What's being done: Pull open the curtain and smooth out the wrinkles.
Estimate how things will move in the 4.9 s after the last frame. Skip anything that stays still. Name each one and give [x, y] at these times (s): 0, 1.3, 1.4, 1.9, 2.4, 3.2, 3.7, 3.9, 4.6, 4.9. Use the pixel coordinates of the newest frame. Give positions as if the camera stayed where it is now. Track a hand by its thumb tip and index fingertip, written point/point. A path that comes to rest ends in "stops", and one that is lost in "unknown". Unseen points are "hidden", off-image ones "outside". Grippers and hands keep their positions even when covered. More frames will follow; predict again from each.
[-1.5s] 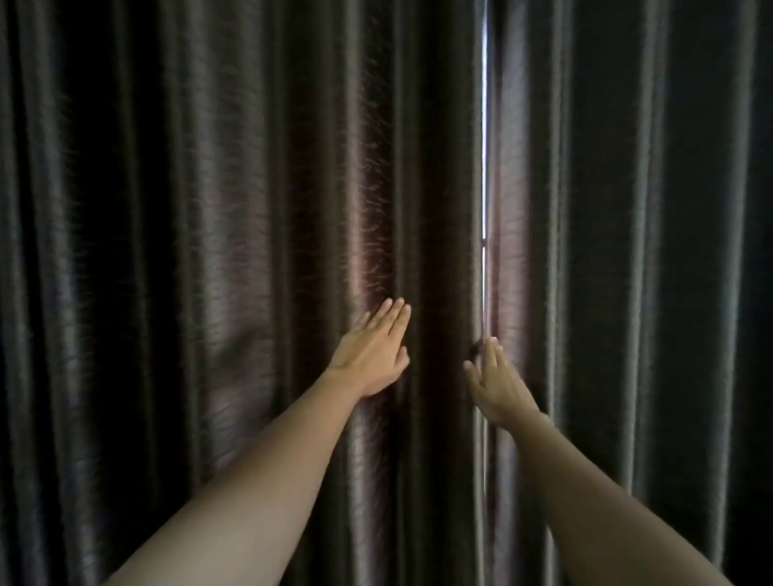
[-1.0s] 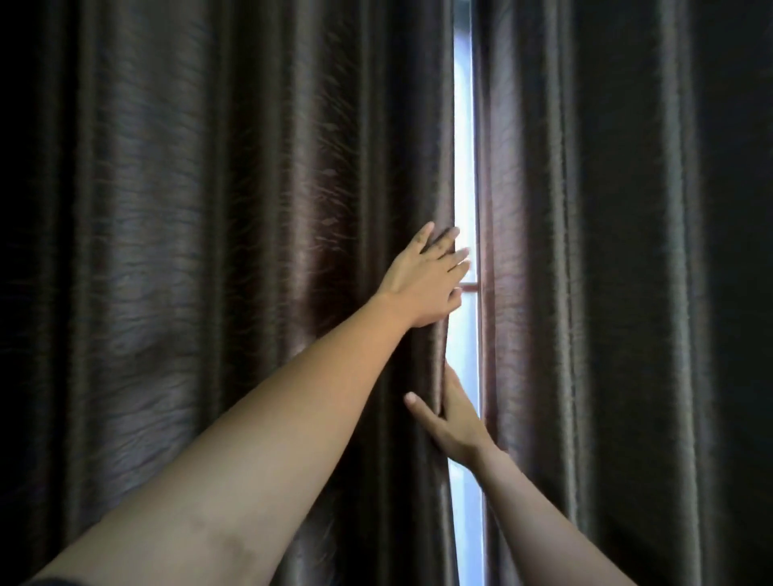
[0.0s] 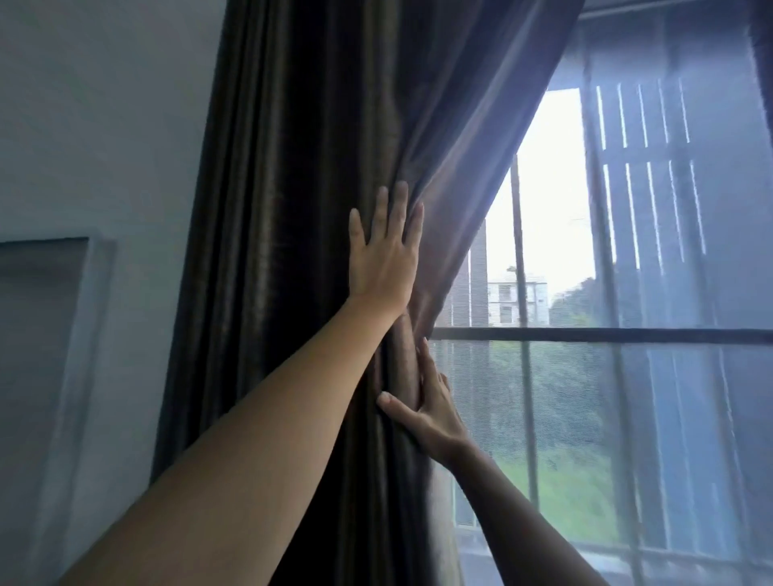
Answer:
brown curtain panel: [332, 242] [175, 235] [165, 234] [157, 235] [205, 263] [352, 338] hidden hidden hidden hidden
brown curtain panel: [763, 48] [763, 48] [763, 48] [763, 48] [763, 48] [763, 48] [763, 48] outside outside outside
left hand: [395, 258]/[410, 192] [155, 255]/[133, 247] [136, 255]/[116, 249] [138, 271]/[119, 272] [227, 306]/[158, 246] [759, 337]/[673, 251] outside outside outside outside
right hand: [366, 398]/[413, 334] [74, 384]/[169, 317] [52, 386]/[151, 318] [49, 410]/[156, 335] [166, 442]/[252, 363] outside outside outside outside outside

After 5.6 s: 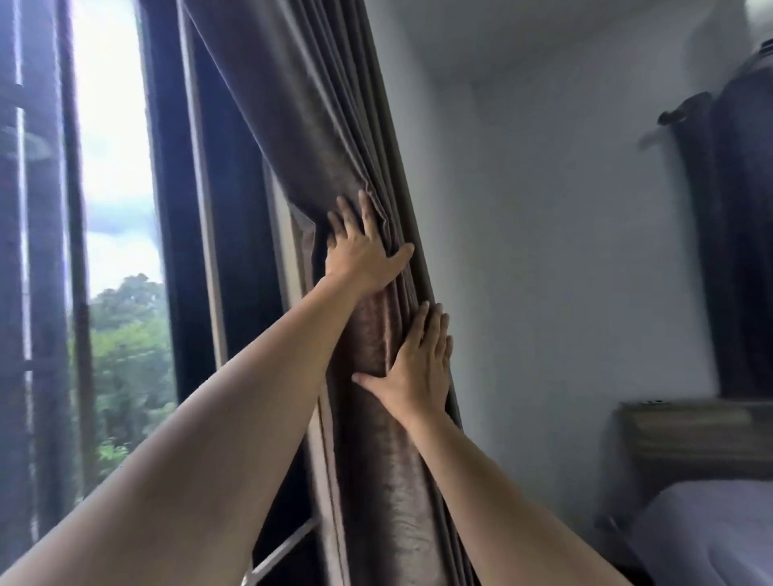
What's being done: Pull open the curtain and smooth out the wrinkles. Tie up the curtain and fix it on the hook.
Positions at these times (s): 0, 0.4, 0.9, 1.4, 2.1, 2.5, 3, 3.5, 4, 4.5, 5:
brown curtain panel: [377, 302] [412, 301] [448, 293] [536, 307] [571, 362] [508, 414] [606, 468] [560, 486] [530, 529] outside outside
left hand: [413, 243]/[362, 190] [439, 259]/[398, 213] [451, 256]/[413, 215] [429, 284]/[382, 237] [426, 475]/[367, 431] outside outside [380, 566]/outside outside/[394, 574] outside outside
right hand: [354, 366]/[436, 298] [393, 348]/[454, 300] [417, 330]/[457, 289] [438, 380]/[415, 331] [447, 482]/[392, 403] [450, 527]/[386, 457] [461, 536]/[441, 471] outside/[389, 559] outside outside outside

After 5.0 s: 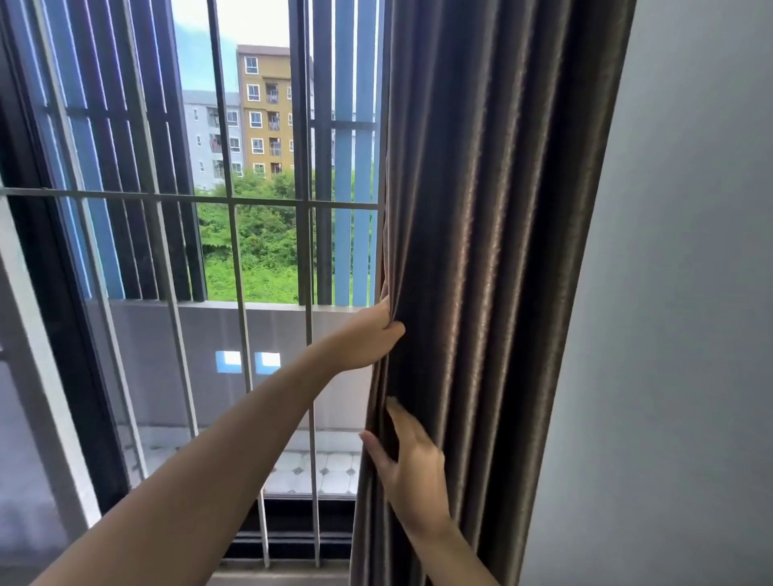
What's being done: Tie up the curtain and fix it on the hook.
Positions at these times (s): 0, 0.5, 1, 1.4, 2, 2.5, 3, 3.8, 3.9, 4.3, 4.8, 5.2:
brown curtain panel: [481, 290] [487, 289] [501, 277] [491, 283] [495, 278] [492, 288] [497, 283] [452, 277] [454, 278] [450, 271] [454, 258] [451, 256]
left hand: [395, 326]/[400, 328] [398, 319]/[402, 322] [439, 331]/[435, 335] [424, 323]/[423, 335] [453, 333]/[446, 334] [423, 330]/[428, 334] [461, 332]/[451, 317] [445, 333]/[448, 309] [447, 333]/[448, 310] [453, 337]/[441, 315] [427, 356]/[426, 362] [427, 354]/[429, 361]
right hand: [373, 423]/[393, 386] [428, 364]/[436, 323] [408, 423]/[398, 383] [460, 335]/[491, 291] [425, 413]/[416, 371] [475, 345]/[508, 300] [418, 428]/[418, 367] [461, 421]/[444, 377] [452, 427]/[436, 383] [434, 453]/[412, 422] [489, 292]/[465, 290] [485, 284]/[459, 288]

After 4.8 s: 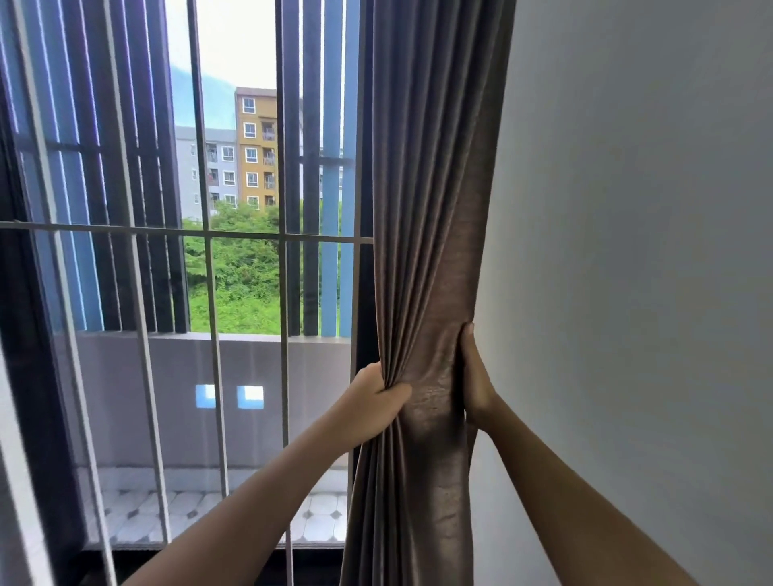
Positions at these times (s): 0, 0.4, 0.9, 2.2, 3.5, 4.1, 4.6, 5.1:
brown curtain panel: [426, 290] [424, 288] [417, 294] [413, 313] [420, 326] [422, 327] [430, 329] [436, 337]
left hand: [400, 391]/[397, 397] [399, 388]/[400, 397] [392, 381]/[399, 389] [394, 374]/[377, 368] [409, 441]/[399, 402] [415, 433]/[405, 434] [428, 477]/[413, 453] [435, 510]/[428, 471]
right hand: [462, 324]/[442, 322] [459, 316]/[435, 320] [452, 313]/[430, 322] [461, 349]/[434, 347] [389, 395]/[403, 363] [387, 379]/[395, 360] [398, 409]/[411, 367] [410, 436]/[422, 394]

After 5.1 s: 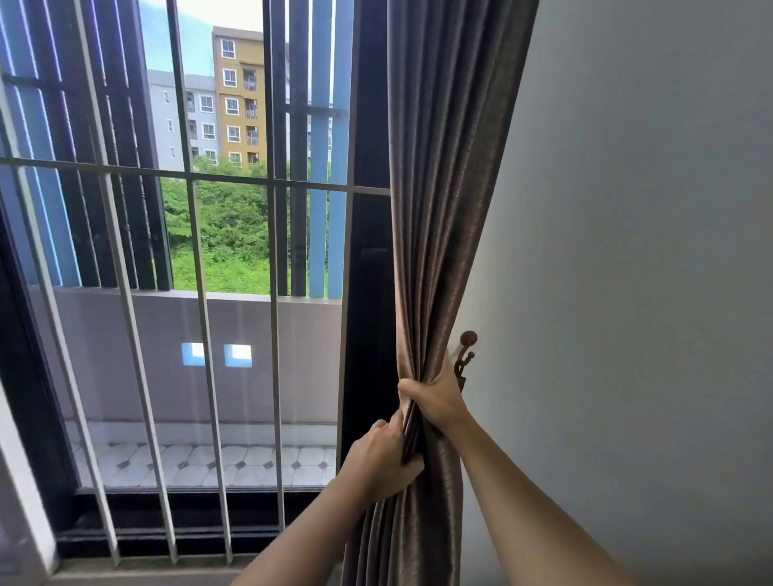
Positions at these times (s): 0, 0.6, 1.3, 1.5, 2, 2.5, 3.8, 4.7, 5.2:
brown curtain panel: [429, 290] [526, 307] [500, 292] [499, 292] [445, 279] [432, 283] [419, 246] [434, 258] [424, 262]
brown fabric curtain tieback: [460, 384] [448, 415] [415, 427] [383, 417] [323, 384] [367, 445] [446, 360] [470, 375] [444, 359]
left hand: [422, 452]/[417, 418] [435, 424]/[443, 410] [423, 377]/[427, 386] [417, 371]/[407, 381] [375, 353]/[352, 354] [402, 383]/[379, 386] [448, 350]/[397, 343] [439, 352]/[422, 363] [439, 349]/[415, 356]
right hand: [401, 385]/[414, 345] [494, 392]/[496, 368] [476, 377]/[476, 356] [465, 382]/[467, 358] [415, 369]/[426, 339] [394, 347]/[418, 320] [397, 270]/[416, 259] [461, 330]/[453, 321] [442, 361]/[436, 347]

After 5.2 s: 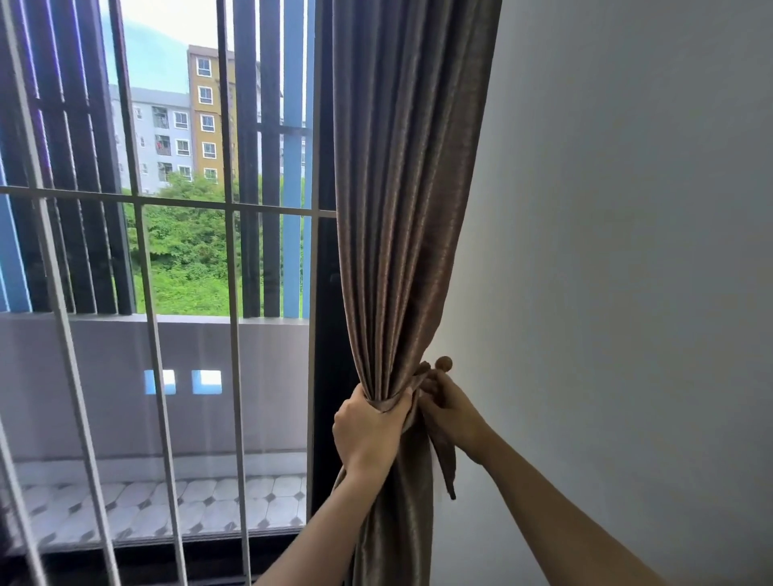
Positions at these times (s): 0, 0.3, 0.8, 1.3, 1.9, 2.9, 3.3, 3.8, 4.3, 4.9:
brown curtain panel: [394, 290] [396, 296] [398, 289] [404, 291] [429, 296] [447, 291] [445, 298] [447, 291] [451, 289] [451, 296]
brown fabric curtain tieback: [417, 393] [423, 402] [418, 408] [418, 413] [422, 421] [426, 426] [422, 425] [405, 408] stops
left hand: [410, 383]/[386, 390] [407, 383]/[386, 393] [409, 384]/[388, 392] [421, 388]/[394, 389] [401, 395]/[421, 393] [422, 396]/[428, 366] [422, 390]/[426, 368] [395, 369]/[400, 366] [406, 358]/[393, 361] [406, 345]/[410, 347]
right hand: [415, 393]/[409, 379] [436, 397]/[432, 380] [426, 388]/[411, 388] [421, 392]/[410, 382] [418, 438]/[413, 389] [414, 417]/[415, 382] [405, 401]/[426, 367] [409, 394]/[430, 356] [413, 394]/[433, 356] [415, 394]/[437, 356]

